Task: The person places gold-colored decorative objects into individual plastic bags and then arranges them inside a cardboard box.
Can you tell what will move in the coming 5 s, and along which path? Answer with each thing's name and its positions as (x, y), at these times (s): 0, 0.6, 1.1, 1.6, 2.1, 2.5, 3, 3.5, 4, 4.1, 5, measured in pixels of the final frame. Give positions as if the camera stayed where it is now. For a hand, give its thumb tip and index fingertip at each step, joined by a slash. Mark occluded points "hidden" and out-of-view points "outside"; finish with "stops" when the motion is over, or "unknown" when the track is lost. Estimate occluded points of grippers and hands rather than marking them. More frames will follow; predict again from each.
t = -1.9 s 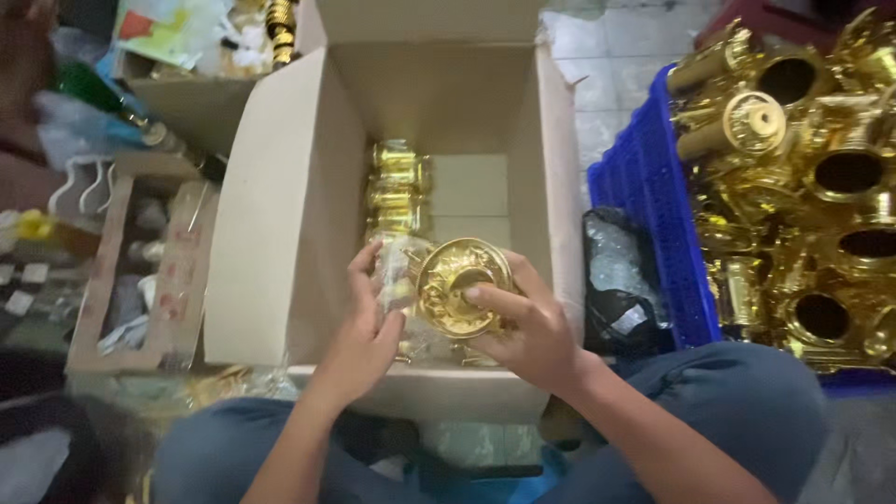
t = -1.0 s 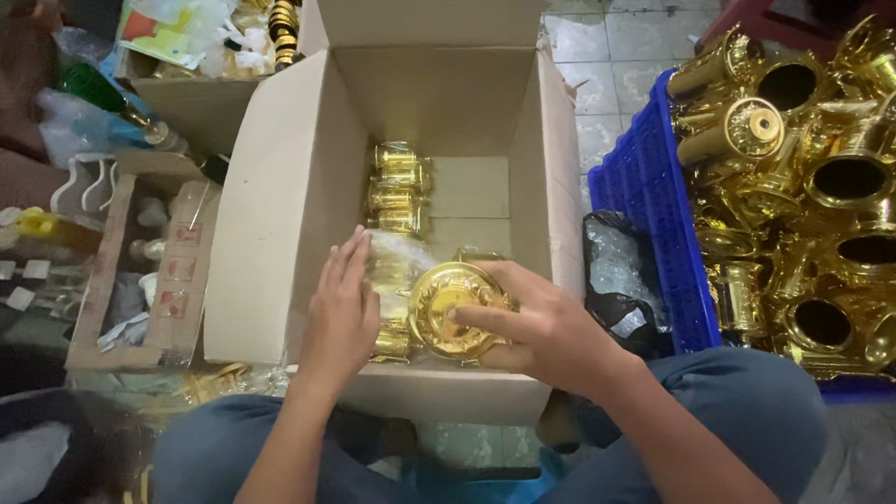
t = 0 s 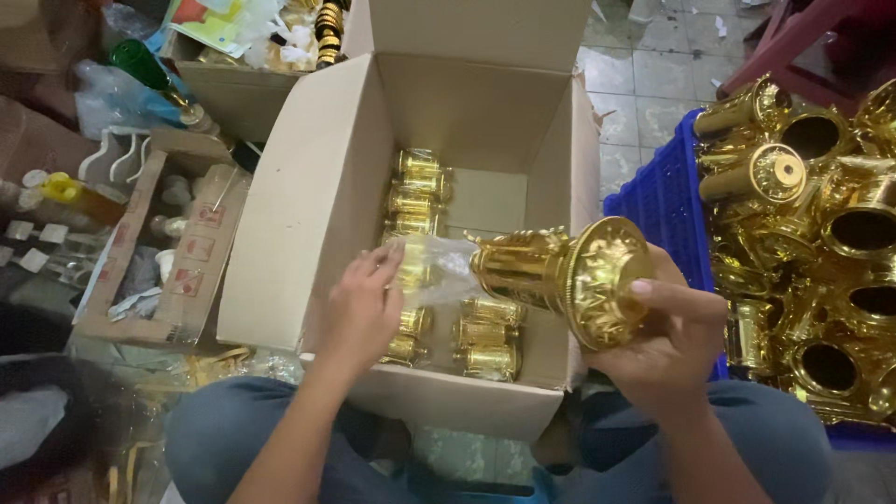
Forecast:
gold trophy cup: (566, 279) (473, 310) (472, 306) (479, 301) (471, 281) (482, 303) (479, 323) (491, 321) (484, 354) (485, 355) (495, 391)
clear plastic bag: (437, 270) (456, 257) (452, 259) (472, 262) (497, 298) (521, 304) (533, 317) (529, 307) (513, 330) (510, 332) (507, 363)
left hand: (399, 289)/(405, 239) (430, 316)/(443, 250) (419, 315)/(434, 254) (434, 321)/(459, 274) (512, 384)/(543, 354) (458, 325)/(416, 259) (458, 313)/(430, 269) (400, 264)/(409, 260) (462, 336)/(462, 285) (462, 343)/(470, 291) (470, 368)/(465, 288)
right hand: (563, 331)/(647, 294) (489, 338)/(480, 320) (480, 342)/(476, 314) (474, 332)/(468, 308) (474, 315)/(465, 282) (513, 302)/(522, 245) (543, 307)/(533, 269) (521, 304)/(524, 260) (497, 344)/(479, 303) (501, 343)/(479, 310) (465, 367)/(457, 346)

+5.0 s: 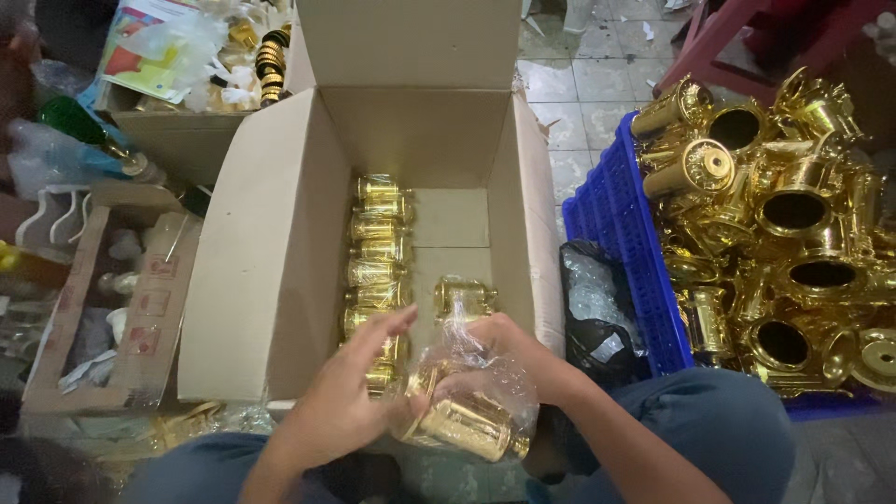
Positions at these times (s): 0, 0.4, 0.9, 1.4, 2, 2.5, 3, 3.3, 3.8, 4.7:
gold trophy cup: (462, 416) (440, 398) (437, 379) (430, 418) (462, 455) (466, 435) (456, 402) (444, 409) (408, 410) (422, 374)
clear plastic bag: (472, 385) (461, 374) (461, 327) (462, 370) (485, 422) (483, 398) (467, 358) (463, 356) (427, 365) (429, 331)
left hand: (430, 398)/(425, 314) (435, 382)/(431, 340) (421, 364)/(412, 334) (421, 387)/(427, 356) (475, 423)/(468, 417) (464, 400)/(466, 355) (444, 387)/(429, 337) (432, 384)/(419, 344) (387, 370)/(395, 340) (400, 351)/(406, 321)
right hand: (431, 395)/(421, 375) (479, 341)/(469, 326) (527, 314)/(524, 300) (561, 348)/(567, 346) (469, 360)/(470, 358) (477, 328)/(478, 328) (519, 314)/(508, 309) (539, 293)/(535, 284) (515, 309)/(473, 292) (493, 312)/(472, 282)

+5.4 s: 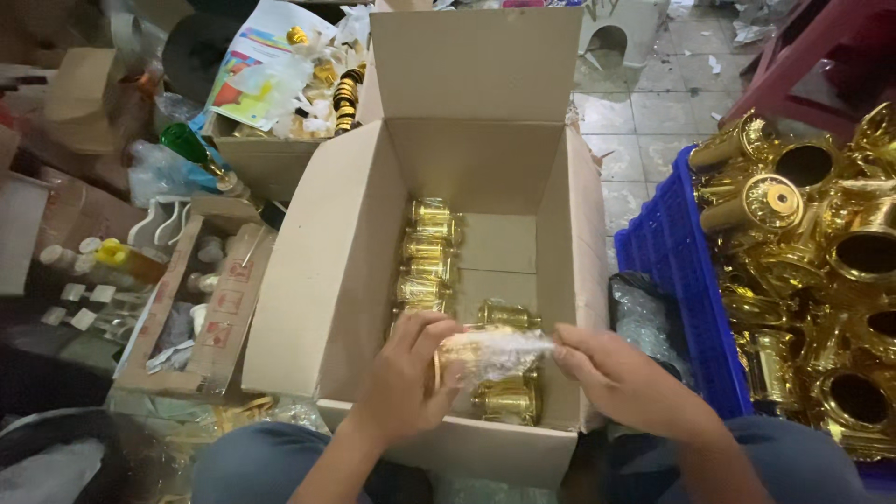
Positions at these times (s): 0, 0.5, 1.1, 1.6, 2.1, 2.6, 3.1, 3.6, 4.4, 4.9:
gold trophy cup: (479, 361) (533, 372) (544, 412) (509, 413) (490, 393) (498, 400) (503, 407) (495, 365) (504, 342) (499, 339)
clear plastic bag: (493, 353) (533, 344) (540, 393) (503, 397) (488, 379) (500, 384) (504, 393) (496, 349) (508, 331) (502, 326)
left hand: (458, 365)/(462, 332) (486, 355)/(549, 402) (500, 353)/(489, 348) (438, 413)/(478, 361) (435, 391)/(427, 397) (495, 329)/(505, 370) (516, 363)/(516, 392) (495, 309)/(501, 334) (519, 323)/(519, 321) (504, 305)/(481, 301)
right hand: (553, 354)/(572, 375) (565, 303)/(574, 325) (536, 322)/(561, 340) (504, 348)/(518, 357) (519, 339)/(522, 343) (510, 378)/(508, 383) (508, 340)/(509, 351) (502, 329)/(504, 305) (514, 324)/(524, 304) (511, 322)/(514, 304)

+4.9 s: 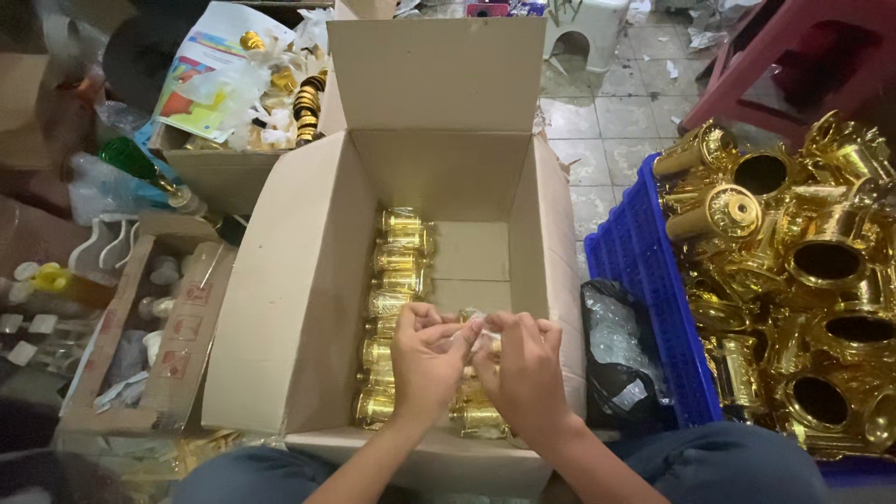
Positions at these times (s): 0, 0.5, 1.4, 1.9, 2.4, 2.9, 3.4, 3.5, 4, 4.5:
gold trophy cup: (473, 364) (472, 352) (478, 365) (484, 335) (485, 393) (479, 399) (478, 384) (478, 355) stops
clear plastic bag: (476, 350) (472, 342) (476, 356) (486, 328) (484, 379) (478, 386) (473, 369) (475, 348) (469, 348) (473, 335)
left hand: (478, 328)/(454, 325) (474, 329)/(473, 320) (471, 332)/(489, 339) (483, 349)/(470, 346) (478, 345)/(476, 352) (466, 337)/(462, 361) (462, 328)/(460, 349) (461, 325)/(456, 350) (446, 315)/(452, 333) (445, 312)/(444, 309)
right hand: (486, 344)/(487, 327) (488, 344)/(480, 335) (486, 343)/(480, 334) (510, 327)/(510, 323) (496, 336)/(494, 331) (499, 329)/(502, 346) (483, 356)/(489, 356) (483, 354)/(483, 360) (481, 349)/(483, 349) (462, 384)/(483, 320)

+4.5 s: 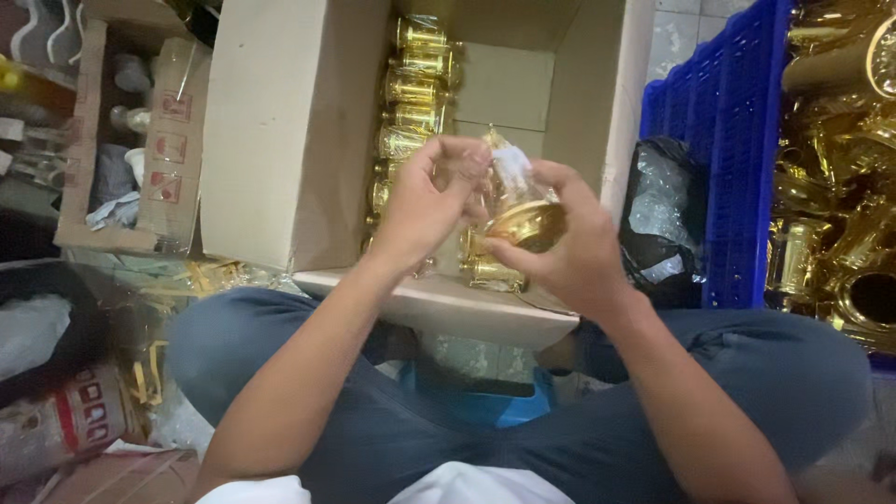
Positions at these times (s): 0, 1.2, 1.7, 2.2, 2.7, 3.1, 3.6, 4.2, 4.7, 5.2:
gold trophy cup: (519, 207) (531, 182) (525, 219) (496, 206) (499, 218) (500, 182) (486, 177) (497, 214) (490, 225) (480, 244)
clear plastic bag: (515, 189) (523, 172) (517, 209) (501, 199) (502, 202) (498, 185) (488, 174) (502, 206) (491, 212) (481, 231)
left hand: (485, 156)/(482, 152) (497, 208)/(474, 125) (469, 171)/(506, 159) (503, 191)/(501, 196) (487, 174)/(491, 181) (467, 163)/(473, 172) (477, 176)/(486, 183) (508, 207)/(506, 202) (483, 171)/(485, 184) (479, 175)/(480, 189)
right hand: (494, 246)/(531, 171) (548, 221)/(568, 129) (563, 240)/(547, 150) (575, 182)/(565, 148) (512, 209)/(511, 205) (523, 209)/(523, 222) (510, 214)/(509, 204) (516, 206)/(508, 207) (517, 214)/(514, 211) (499, 225)/(505, 225)

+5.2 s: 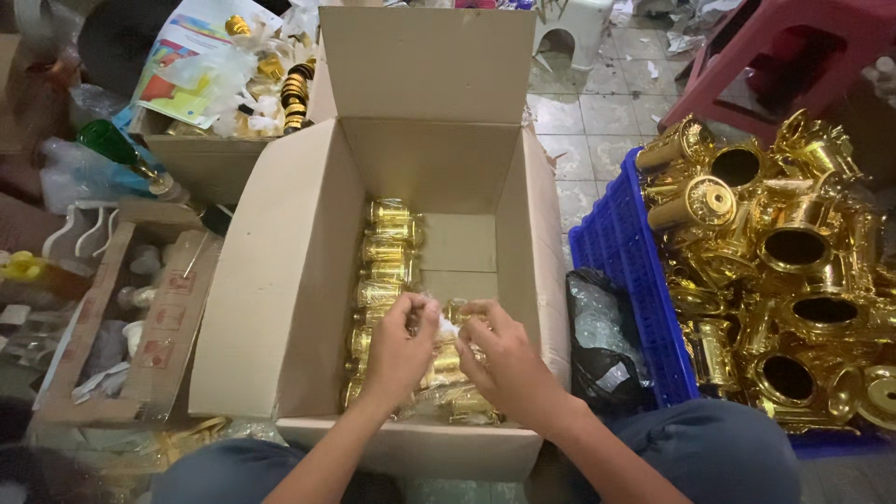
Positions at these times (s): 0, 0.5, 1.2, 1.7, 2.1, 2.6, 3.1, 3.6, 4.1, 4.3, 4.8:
gold trophy cup: (445, 364) (448, 364) (450, 371) (501, 299) (467, 274) (445, 257) (470, 277) (478, 285) (479, 290) (482, 292) (483, 300)
clear plastic bag: (445, 353) (446, 352) (447, 360) (501, 299) (467, 274) (445, 257) (470, 277) (478, 284) (481, 289) (483, 291) (485, 298)
left hand: (438, 308)/(441, 319) (428, 300)/(433, 313) (438, 303)/(440, 324) (481, 320)/(505, 266) unknown
right hand: (458, 346)/(464, 345) (444, 381)/(458, 329) (479, 395)/(458, 328) (515, 314)/(514, 250) (566, 271)/(607, 226) (566, 269)/(575, 232) (564, 275)/(567, 243) (572, 281)/(572, 249) (568, 287)/(570, 252) (570, 291)/(572, 256) (568, 293)/(569, 259)

